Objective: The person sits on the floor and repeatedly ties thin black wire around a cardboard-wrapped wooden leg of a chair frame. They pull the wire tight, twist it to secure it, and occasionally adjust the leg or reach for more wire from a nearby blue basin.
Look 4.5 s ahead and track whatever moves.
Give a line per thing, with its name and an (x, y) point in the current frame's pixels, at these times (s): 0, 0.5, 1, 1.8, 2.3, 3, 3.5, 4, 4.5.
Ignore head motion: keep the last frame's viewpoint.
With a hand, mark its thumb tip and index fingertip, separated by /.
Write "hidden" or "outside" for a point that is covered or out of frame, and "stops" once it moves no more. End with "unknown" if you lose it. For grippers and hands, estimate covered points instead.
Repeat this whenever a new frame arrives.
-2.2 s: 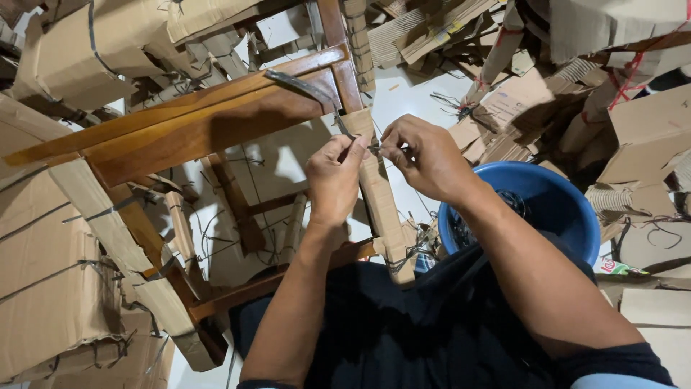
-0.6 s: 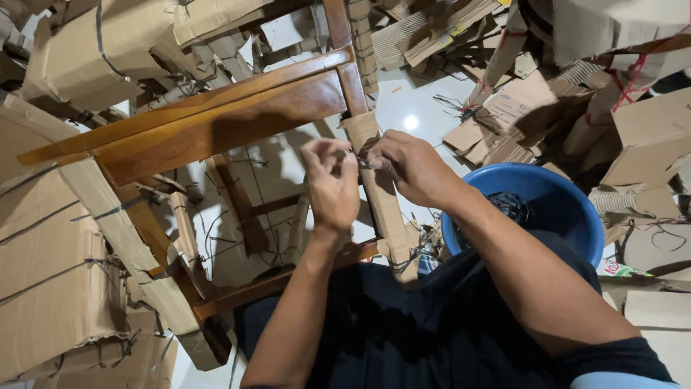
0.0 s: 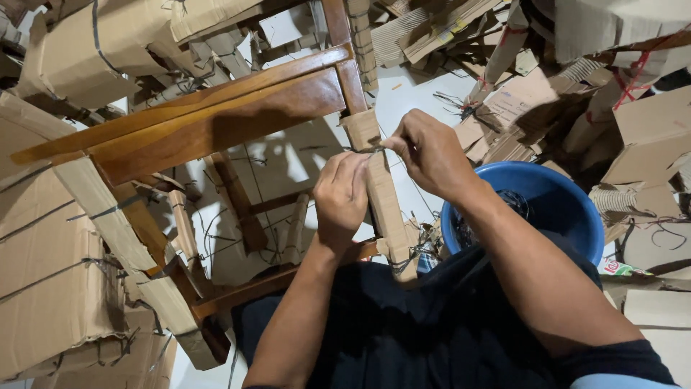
thin black tie strip: (376, 150) (369, 148) (395, 131) (376, 149) (385, 147) (388, 151) (395, 148) (389, 146) (385, 147)
left hand: (365, 161)/(368, 156) (342, 155)/(340, 158) (386, 133)/(392, 135) (349, 139)/(353, 152) (367, 136)/(372, 139) (383, 105)/(391, 103) (391, 159)/(404, 151) (393, 137)/(372, 153) (377, 126)/(376, 150)
right hand: (384, 141)/(400, 147) (403, 125)/(412, 147) (405, 118)/(403, 132) (403, 119)/(411, 131) (403, 117)/(409, 132) (402, 122)/(403, 137) stops

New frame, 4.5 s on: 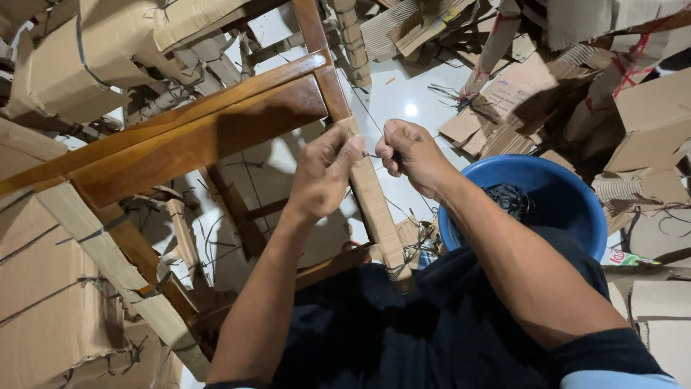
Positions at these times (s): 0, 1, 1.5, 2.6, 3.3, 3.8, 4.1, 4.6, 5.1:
thin black tie strip: (369, 155) (352, 150) (350, 139) (386, 146) (388, 133) (377, 139) (363, 143) (364, 163) (356, 159)
left hand: (359, 135)/(359, 159) (317, 125)/(325, 142) (314, 118)/(323, 84) (370, 151)/(375, 162) (384, 146)/(369, 161) (376, 138)/(367, 162) (357, 135)/(357, 165) (362, 142)/(367, 163) (347, 153)/(355, 142)
right hand: (384, 123)/(387, 143) (363, 151)/(375, 149) (358, 150)/(354, 159) (398, 118)/(385, 122) (394, 134)/(372, 116) (389, 140)/(381, 152) (387, 152)/(376, 144) (377, 168)/(365, 165) (375, 162)/(359, 159)

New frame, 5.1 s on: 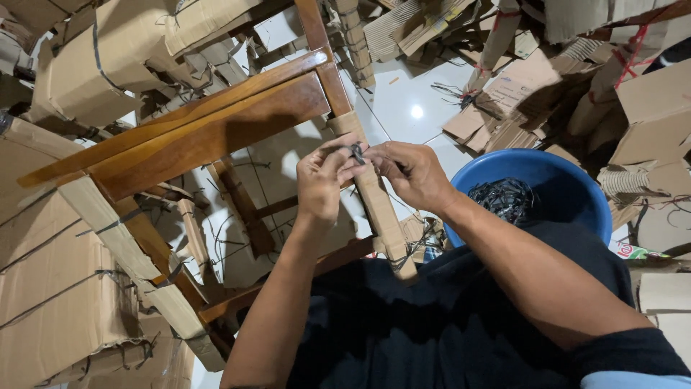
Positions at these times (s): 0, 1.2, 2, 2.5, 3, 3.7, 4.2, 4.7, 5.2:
wooden chair frame with cardboard-wrapped legs: (218, 137) (218, 137) (218, 137) (221, 137) (216, 140) (216, 148) (216, 148) (239, 140) (242, 139)
thin black tie strip: (357, 155) (368, 150) (364, 152) (368, 148) (367, 149) (371, 145) stops
left hand: (348, 149)/(357, 138) (363, 155)/(339, 127) (350, 160)/(350, 160) (349, 147)/(357, 155) (350, 169)/(354, 172) (377, 217)/(356, 193) (386, 217)/(366, 202) (378, 219)/(365, 208) (381, 223)/(364, 208)
right hand: (376, 157)/(360, 154) (379, 117)/(370, 130) (388, 104)/(378, 122) (377, 102)/(376, 113) (379, 111)/(376, 116) (384, 164)/(379, 151) (373, 207)/(378, 193) (454, 158)/(456, 171) (459, 214)/(468, 211)

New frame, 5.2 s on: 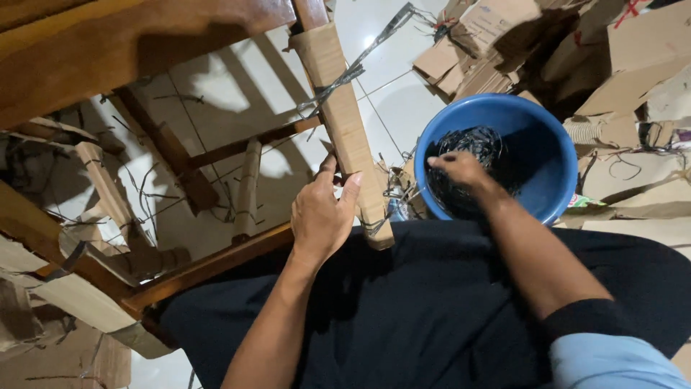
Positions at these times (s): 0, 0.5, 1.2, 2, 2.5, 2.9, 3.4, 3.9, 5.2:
wooden chair frame with cardboard-wrapped legs: (151, 56) (161, 54) (150, 56) (122, 64) (113, 67) (131, 58) (101, 63) stops
thin black tie strip: hidden hidden (479, 131) (413, 104) (367, 121) (367, 132) (363, 131) (362, 150) (342, 127)
left hand: (355, 180)/(332, 160) (353, 181)/(330, 162) (357, 176)/(334, 158) (318, 145)/(328, 152) (310, 130)/(317, 129) (331, 137)/(339, 148) (300, 157)/(314, 168) (367, 155)/(366, 137) (327, 130)/(334, 143)
right hand: (429, 164)/(436, 161) (459, 154)/(456, 157) (482, 136)/(482, 138) (422, 120)/(417, 118) (367, 131)/(354, 136) (360, 152)/(337, 158) (386, 134)/(390, 136) (365, 163)/(378, 183) (345, 157)/(343, 135)

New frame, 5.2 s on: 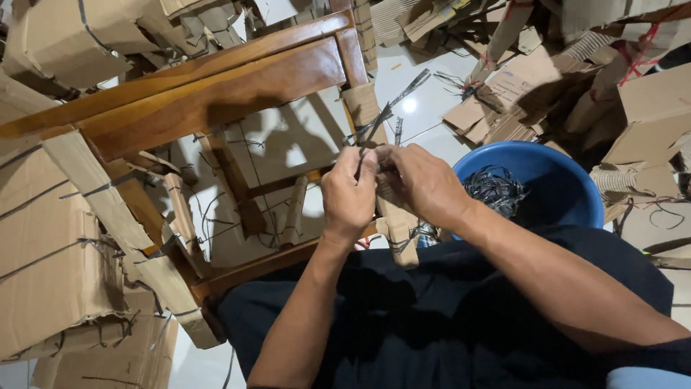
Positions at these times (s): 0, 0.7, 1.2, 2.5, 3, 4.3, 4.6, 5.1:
thin black tie strip: (378, 151) (377, 182) (377, 181) (381, 168) (382, 166) (396, 152) (404, 144) (413, 151)
left hand: (366, 153)/(371, 164) (391, 190)/(376, 170) (377, 182)/(371, 169) (367, 183)/(369, 185) (358, 182)/(362, 192) (377, 152)/(383, 174) (394, 158)/(392, 159) (407, 158)/(406, 158)
right hand: (379, 175)/(378, 157) (378, 176)/(390, 187) (376, 176)/(392, 184) (392, 158)/(395, 160) (415, 140)/(418, 147) (413, 117)/(419, 125) (448, 102)/(453, 118) (424, 151)/(433, 163)

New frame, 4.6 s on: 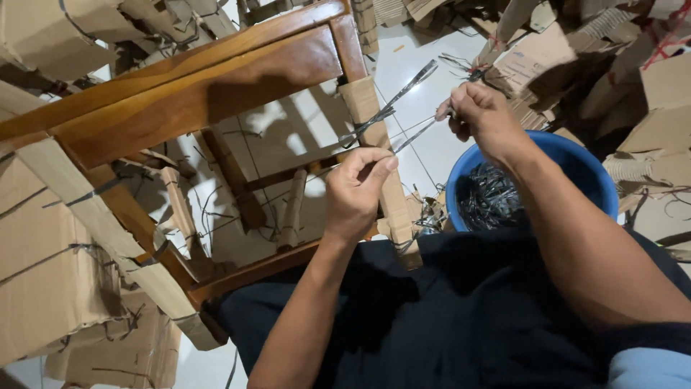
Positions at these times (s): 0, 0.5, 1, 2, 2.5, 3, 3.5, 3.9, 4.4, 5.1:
thin black tie strip: (405, 142) (414, 150) (411, 143) (385, 140) (381, 144) (388, 157) (388, 162) stops
left hand: (394, 159)/(392, 159) (409, 157)/(407, 156) (396, 155)/(399, 156) (388, 146)/(375, 135) (387, 162)/(364, 135) (383, 166)/(356, 134) (380, 164)/(374, 147) (378, 172)/(377, 173) (382, 176)/(376, 156) (386, 172)/(382, 155)
right hand: (452, 93)/(458, 111) (426, 152)/(436, 164) (448, 101)/(433, 122) (396, 157)/(391, 138) (396, 150)/(389, 147) (397, 149)/(389, 148) (391, 162)/(400, 171) stops

